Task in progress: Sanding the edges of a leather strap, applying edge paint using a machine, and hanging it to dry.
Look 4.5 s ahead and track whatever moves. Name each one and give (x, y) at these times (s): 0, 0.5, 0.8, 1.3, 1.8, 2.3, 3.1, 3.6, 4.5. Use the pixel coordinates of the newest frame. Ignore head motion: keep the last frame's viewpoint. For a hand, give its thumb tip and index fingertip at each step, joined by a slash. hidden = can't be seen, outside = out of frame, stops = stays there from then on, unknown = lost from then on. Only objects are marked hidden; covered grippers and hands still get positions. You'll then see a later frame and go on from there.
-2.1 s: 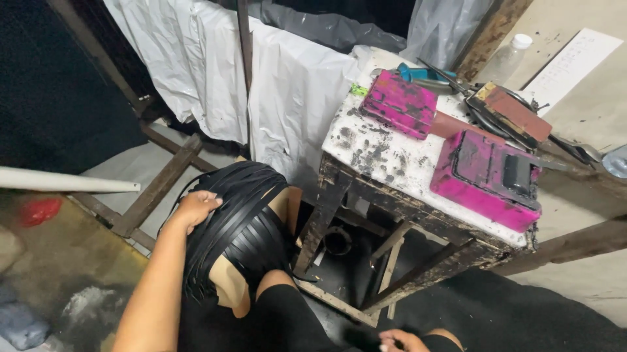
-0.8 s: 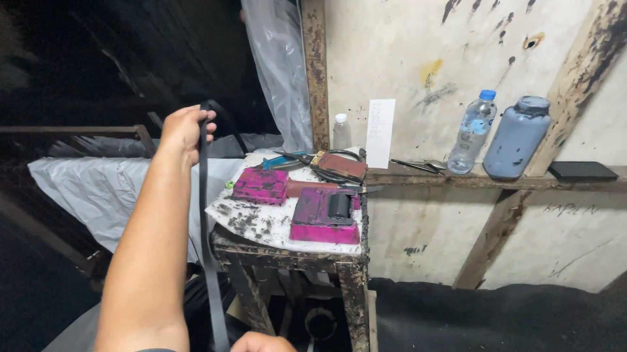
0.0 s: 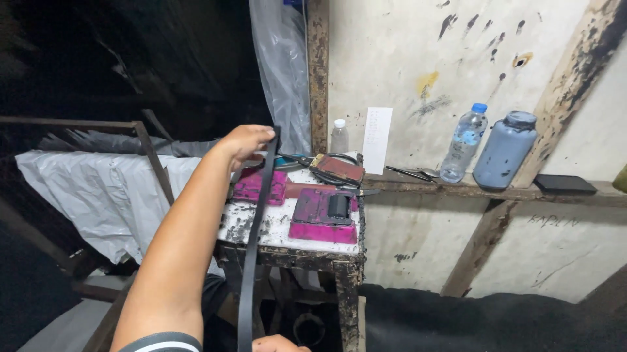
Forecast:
black leather strap: (254, 235) (271, 245) (261, 256) (257, 246) (262, 244) (261, 240) (263, 250) (266, 254) (265, 260)
reddish-brown sanding block with yellowish end: (338, 169) (338, 169) (338, 169) (338, 169) (358, 145) (366, 247) (272, 346) (274, 349) (282, 309)
left hand: (274, 133)/(272, 129) (236, 282)/(234, 277) (249, 346)/(240, 341) (244, 331)/(246, 298) (253, 323)/(256, 293) (249, 329)/(250, 293) outside/(252, 320) outside/(254, 333) outside/(252, 333)

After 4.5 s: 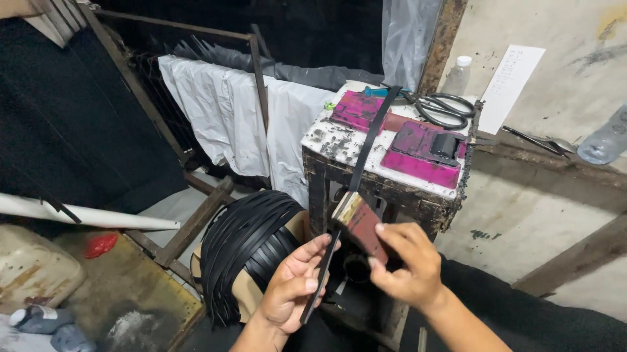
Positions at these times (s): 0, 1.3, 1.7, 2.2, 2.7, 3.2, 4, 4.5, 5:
black leather strap: (357, 178) (350, 188) (345, 192) (341, 221) (332, 237) (337, 210) (331, 230) (337, 212) (333, 236)
reddish-brown sanding block with yellowish end: (362, 226) (345, 242) (333, 274) (367, 209) (357, 224) (330, 273) (359, 217) (337, 263) (360, 219)
left hand: (316, 282)/(330, 238) (306, 290)/(323, 246) (315, 269)/(324, 237) (309, 287)/(327, 247) (317, 273)/(329, 230) (318, 258)/(324, 242) (302, 285)/(322, 241) (318, 261)/(325, 244) (314, 274)/(334, 235)
right hand: (368, 266)/(375, 242) (362, 273)/(363, 250) (363, 286)/(359, 261) (377, 236)/(384, 213) (370, 257)/(375, 231) (359, 286)/(356, 261) (367, 254)/(371, 229) (363, 285)/(363, 256) (370, 257)/(375, 232)

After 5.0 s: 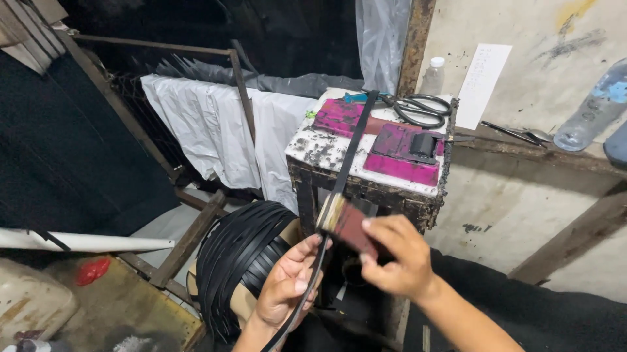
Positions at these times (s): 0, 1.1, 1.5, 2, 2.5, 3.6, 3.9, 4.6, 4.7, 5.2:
black leather strap: (323, 242) (332, 210) (329, 236) (333, 237) (331, 219) (330, 213) (330, 212) (322, 259) (330, 222) (321, 242)
reddish-brown sanding block with yellowish end: (348, 224) (336, 247) (355, 218) (360, 220) (325, 281) (332, 266) (327, 267) (342, 238) (329, 281) (347, 222)
left hand: (306, 283)/(325, 242) (310, 277)/(321, 238) (309, 282)/(324, 244) (319, 273)/(333, 236) (312, 268)/(322, 243) (317, 259)/(322, 240) (311, 267)/(323, 230) (317, 258)/(323, 241) (318, 261)/(324, 234) (305, 282)/(319, 236)
right hand: (361, 261)/(363, 236) (359, 272)/(357, 248) (365, 250)/(371, 224) (370, 258)/(373, 231) (356, 294)/(348, 267) (360, 278)/(356, 251) (359, 278)/(355, 253) (361, 267)/(362, 240) (358, 287)/(355, 262) (358, 260)/(361, 234)

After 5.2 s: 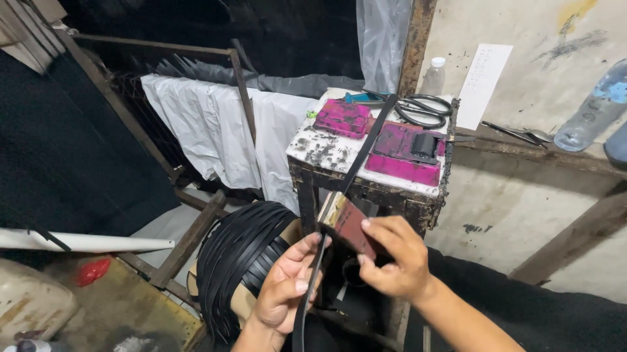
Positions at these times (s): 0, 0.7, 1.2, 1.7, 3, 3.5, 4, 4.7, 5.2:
black leather strap: (322, 242) (330, 211) (326, 221) (326, 221) (324, 233) (321, 226) (324, 225) (317, 230) (322, 228)
reddish-brown sanding block with yellowish end: (348, 223) (340, 243) (325, 270) (323, 294) (354, 218) (317, 301) (329, 277) (319, 281) (326, 268)
left hand: (306, 283)/(320, 237) (311, 274)/(318, 235) (304, 286)/(316, 244) (308, 269)/(315, 245) (310, 277)/(318, 233) (301, 281)/(313, 239) (313, 270)/(318, 233) (300, 285)/(310, 244) (308, 270)/(315, 233)
right hand: (359, 261)/(362, 235) (360, 272)/(360, 248) (356, 284)/(353, 258) (353, 297)/(347, 272) (364, 253)/(368, 229) (349, 298)/(342, 276) (361, 285)/(353, 260) (352, 288)/(342, 264) (357, 279)/(349, 255)

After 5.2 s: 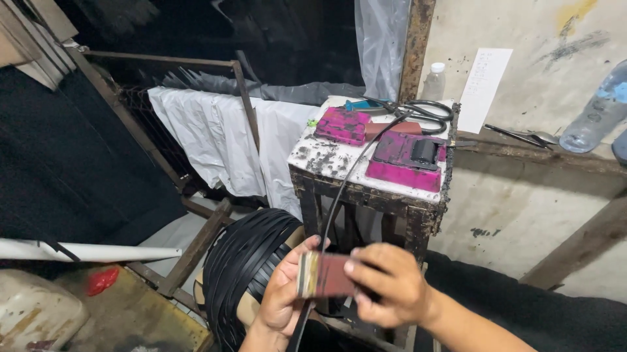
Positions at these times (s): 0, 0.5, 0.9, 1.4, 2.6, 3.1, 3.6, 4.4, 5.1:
black leather strap: (324, 235) (320, 257) (320, 255) (320, 241) (315, 245) (319, 255) (322, 263) (316, 278) (320, 272)
reddish-brown sanding block with yellowish end: (328, 276) (338, 233) (341, 235) (318, 300) (320, 274) (348, 223) (343, 237) (335, 248) (347, 227)
left hand: (311, 278)/(318, 241) (306, 297)/(316, 250) (307, 281)/(314, 261) (306, 289)/(315, 245) (303, 294)/(310, 245) (300, 288)/(311, 253) (312, 284)/(319, 242) (314, 267)/(317, 252) (308, 288)/(319, 252)
right hand: (360, 287)/(351, 262) (360, 263)/(358, 238) (361, 260)/(359, 233) (357, 301)/(344, 275) (354, 287)/(344, 264) (365, 246)/(365, 221) (364, 265)/(361, 239) (359, 273)/(354, 246) (365, 252)/(365, 226)

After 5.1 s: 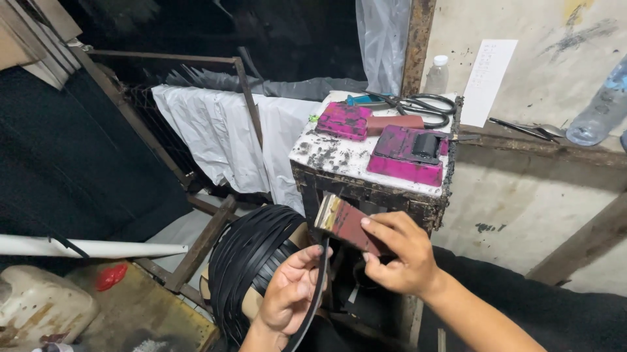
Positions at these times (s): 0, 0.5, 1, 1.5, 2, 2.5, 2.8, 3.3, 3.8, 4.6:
black leather strap: (322, 269) (313, 283) (306, 297) (321, 279) (311, 302) (314, 279) (310, 265) (306, 263) (314, 274) (321, 280)
reddish-brown sanding block with yellowish end: (349, 224) (332, 249) (329, 264) (343, 236) (329, 268) (356, 196) (325, 129) (326, 138) stops
left hand: (310, 285)/(321, 249) (307, 288)/(317, 237) (304, 297)/(326, 251) (312, 283)/(323, 241) (308, 293)/(322, 253) (305, 287)/(315, 247) (305, 274)/(310, 234) (300, 268)/(309, 227) (309, 265)/(317, 225) (314, 231)/(299, 189)
right hand: (367, 249)/(367, 223) (363, 269)/(358, 242) (358, 281)/(352, 257) (367, 266)/(362, 239) (363, 274)/(357, 248) (372, 226)/(373, 199) (344, 159)/(350, 138) (340, 236)/(317, 207) (335, 286)/(310, 262) (344, 279)/(339, 254)

